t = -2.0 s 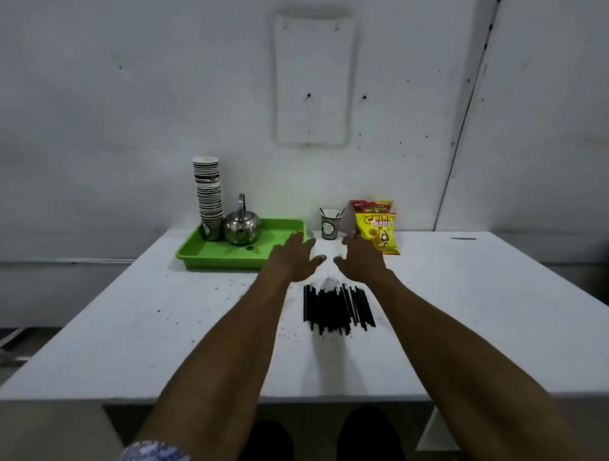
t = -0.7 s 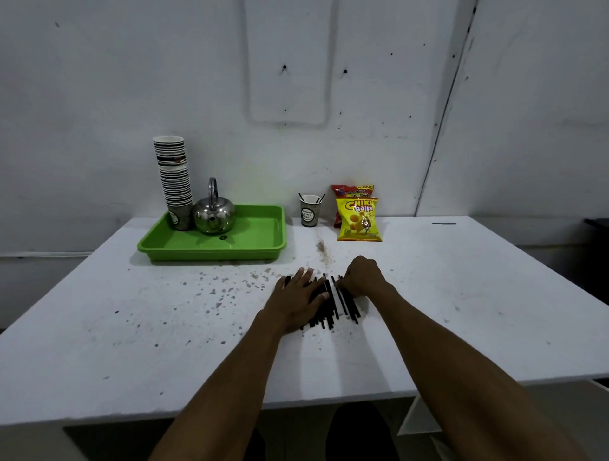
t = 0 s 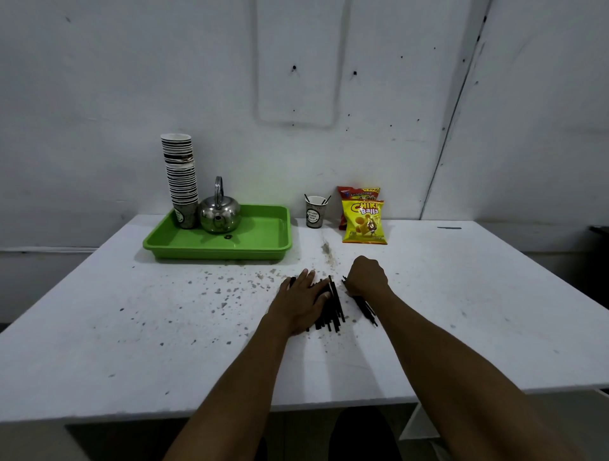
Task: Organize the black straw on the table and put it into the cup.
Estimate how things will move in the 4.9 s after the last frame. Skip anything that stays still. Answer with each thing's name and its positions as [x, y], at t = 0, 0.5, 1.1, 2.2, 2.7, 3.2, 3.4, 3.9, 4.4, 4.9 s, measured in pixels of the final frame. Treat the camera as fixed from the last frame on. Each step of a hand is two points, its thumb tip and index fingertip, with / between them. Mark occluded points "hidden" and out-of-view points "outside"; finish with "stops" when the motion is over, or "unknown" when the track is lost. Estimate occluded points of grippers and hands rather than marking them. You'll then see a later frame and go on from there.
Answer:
bunch of black straws: [362, 302] [355, 293] [354, 294] [358, 279] [358, 266] [355, 267] [357, 266] [354, 204] [325, 172] [319, 187]
left hand: [324, 292]/[326, 276] [325, 294]/[328, 276] [325, 294]/[328, 276] [326, 294]/[327, 276] [327, 290]/[320, 270] [326, 289]/[318, 269] [325, 292]/[317, 273] [327, 229]/[315, 210] [321, 211]/[302, 188] [320, 211]/[300, 184]
right hand: [355, 283]/[358, 274] [352, 290]/[354, 279] [352, 286]/[351, 278] [351, 269]/[357, 265] [359, 257]/[358, 255] [352, 265]/[351, 265] [354, 269]/[353, 274] [350, 204]/[350, 205] [323, 173]/[324, 175] [317, 186]/[319, 186]

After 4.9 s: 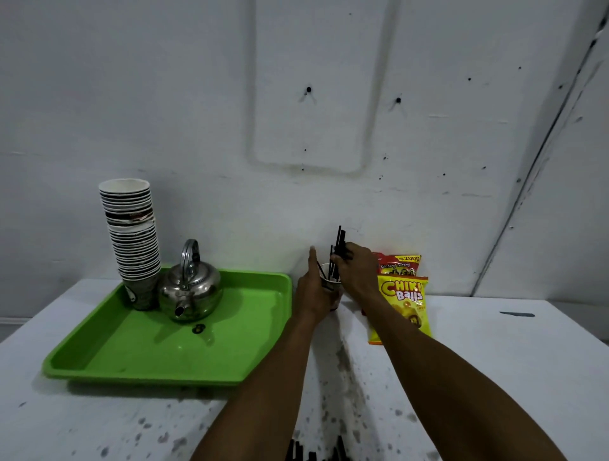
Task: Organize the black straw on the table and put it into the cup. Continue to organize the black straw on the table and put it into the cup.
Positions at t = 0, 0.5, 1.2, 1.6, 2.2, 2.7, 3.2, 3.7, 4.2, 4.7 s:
bunch of black straws: [337, 257] [331, 273] stops
left hand: [337, 291]/[309, 249] [336, 291]/[311, 254] [335, 367]/[325, 343] [334, 419]/[322, 395] outside/[293, 451] outside/[310, 455] outside/[311, 455] outside/[309, 451] outside/[308, 450] outside/[305, 446]
right hand: [334, 256]/[336, 254] [336, 256]/[344, 243] [353, 326]/[350, 310] [363, 396]/[363, 381] outside outside outside outside outside outside

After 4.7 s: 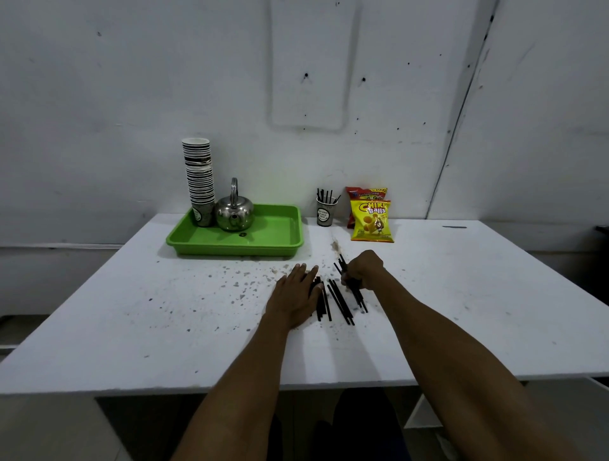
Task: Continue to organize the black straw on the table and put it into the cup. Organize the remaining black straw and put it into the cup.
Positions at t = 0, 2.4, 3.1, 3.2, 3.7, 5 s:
bunch of black straws: [353, 284] [329, 196] [331, 197] [331, 197] [331, 197] hidden
bunch of black straws: hidden [338, 314] [338, 314] [338, 314] [339, 302] [335, 290]
left hand: [318, 284]/[314, 265] [326, 207]/[310, 186] [326, 244]/[322, 234] [322, 249]/[320, 239] [305, 277]/[301, 264] [298, 285]/[298, 279]
right hand: [344, 278]/[347, 278] [334, 180]/[335, 172] [337, 239]/[335, 236] [338, 252]/[340, 251] [337, 277]/[345, 273] [331, 282]/[334, 274]

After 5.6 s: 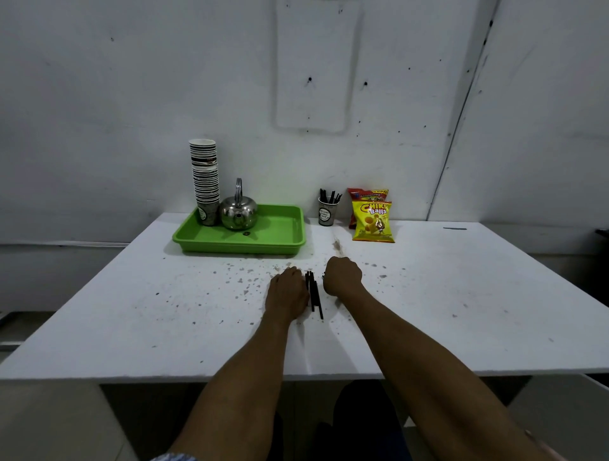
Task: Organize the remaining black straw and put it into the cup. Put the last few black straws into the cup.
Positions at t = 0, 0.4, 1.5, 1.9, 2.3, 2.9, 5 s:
bunch of black straws: [337, 288] [342, 280] [351, 228] [341, 179] [334, 184] [330, 199] hidden
left hand: [301, 281]/[300, 282] [301, 279]/[300, 278] [328, 240]/[324, 223] [327, 212]/[308, 194] [335, 211]/[316, 192] [332, 210]/[314, 188] [292, 286]/[292, 263]
right hand: [332, 279]/[332, 274] [338, 270]/[342, 261] [351, 221]/[351, 217] [339, 176]/[341, 174] [331, 179]/[337, 169] [330, 185]/[331, 180] [316, 276]/[322, 277]

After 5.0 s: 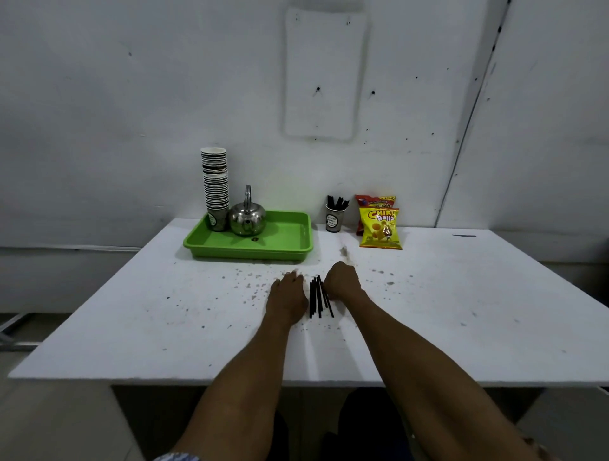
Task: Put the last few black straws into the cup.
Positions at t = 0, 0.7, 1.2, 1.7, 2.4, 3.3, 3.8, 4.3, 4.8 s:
bunch of black straws: [320, 297] [329, 295] [330, 294] [329, 289] [340, 266] [347, 262] [352, 195] [340, 193] [336, 207]
left hand: [299, 291]/[299, 269] [299, 292]/[296, 273] [299, 291]/[297, 275] [298, 292]/[297, 276] [299, 292]/[299, 274] [326, 274]/[328, 258] [330, 218]/[323, 201] [342, 216]/[323, 190] [339, 215]/[321, 190]
right hand: [323, 282]/[329, 283] [324, 283]/[330, 271] [321, 283]/[328, 276] [325, 282]/[328, 274] [338, 263]/[339, 258] [344, 257]/[349, 254] [349, 192]/[353, 192] [337, 192]/[344, 174] [338, 193]/[338, 190]

